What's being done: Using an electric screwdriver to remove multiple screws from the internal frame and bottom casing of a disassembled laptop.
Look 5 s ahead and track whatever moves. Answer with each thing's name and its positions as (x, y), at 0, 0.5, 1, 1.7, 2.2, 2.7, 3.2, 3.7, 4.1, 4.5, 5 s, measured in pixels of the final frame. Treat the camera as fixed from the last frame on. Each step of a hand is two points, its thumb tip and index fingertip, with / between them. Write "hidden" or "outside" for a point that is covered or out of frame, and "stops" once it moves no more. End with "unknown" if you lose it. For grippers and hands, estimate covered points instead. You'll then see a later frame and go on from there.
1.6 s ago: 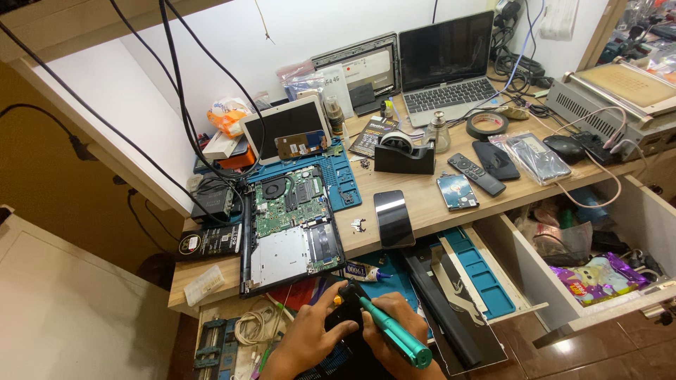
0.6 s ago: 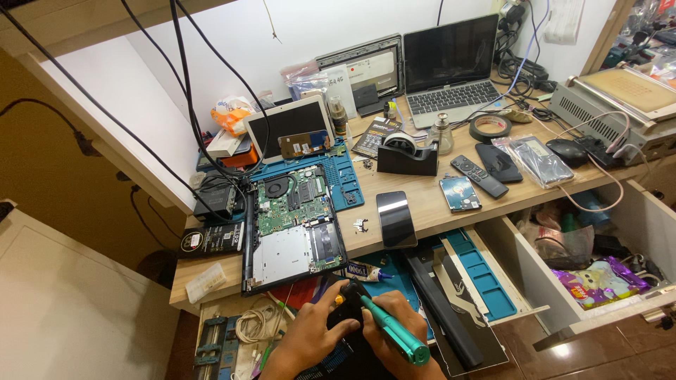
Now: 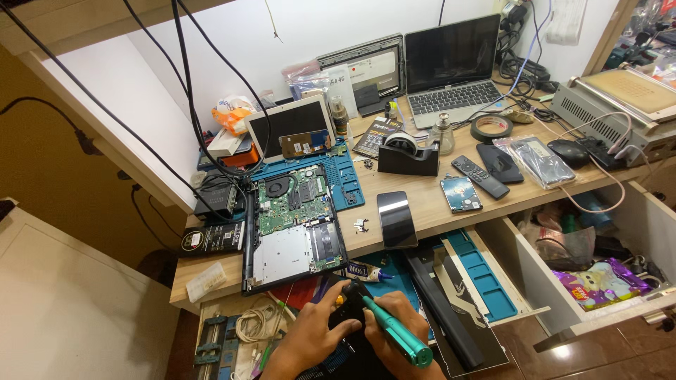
green electric screwdriver: (394, 327) (394, 327) (390, 331) (393, 328) (395, 328) (393, 327) (406, 334) (401, 331) stops

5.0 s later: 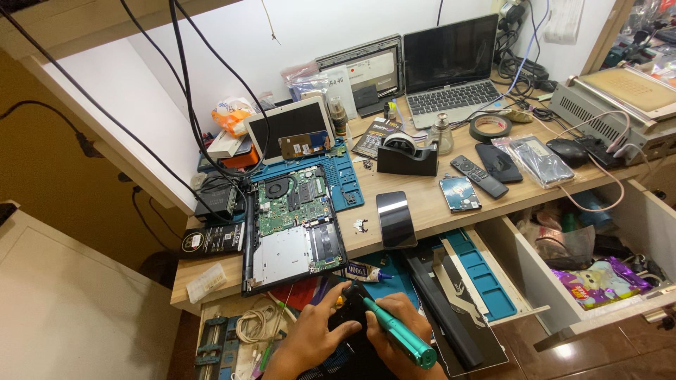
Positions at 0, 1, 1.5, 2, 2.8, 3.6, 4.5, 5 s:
green electric screwdriver: (397, 329) (392, 326) (392, 326) (389, 328) (392, 344) (402, 326) (388, 335) (397, 322)
left hand: (361, 322)/(354, 282) (360, 322)/(353, 283) (359, 321)/(353, 282) (360, 322)/(354, 284) (363, 324)/(358, 281) (355, 314)/(346, 270) (358, 326)/(353, 283) (361, 326)/(354, 285)
right hand: (367, 316)/(373, 305) (363, 314)/(371, 305) (363, 312)/(369, 307) (362, 314)/(370, 308) (365, 328)/(379, 326) (382, 325)/(394, 309) (371, 344)/(391, 321) (382, 331)/(384, 304)

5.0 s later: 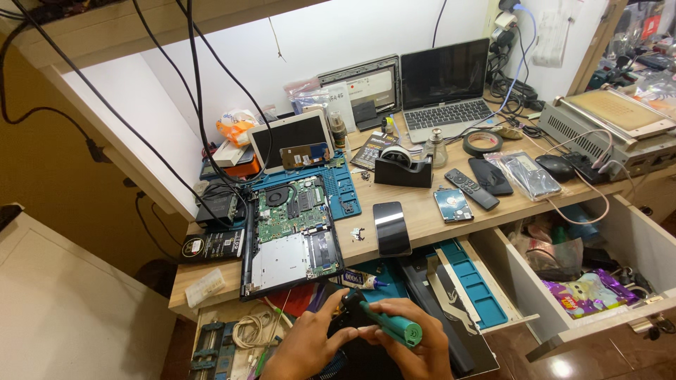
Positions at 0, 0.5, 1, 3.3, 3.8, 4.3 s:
green electric screwdriver: (391, 322) (398, 329) (406, 349) hidden hidden hidden
black laptop bottom casing: (357, 354) (358, 353) (358, 358) (325, 379) (321, 375) (300, 373)
left hand: (356, 329)/(350, 290) (356, 330)/(352, 288) (355, 335)/(351, 291) outside outside outside
right hand: (376, 331)/(378, 305) (362, 321)/(371, 289) (362, 318)/(364, 312) unknown

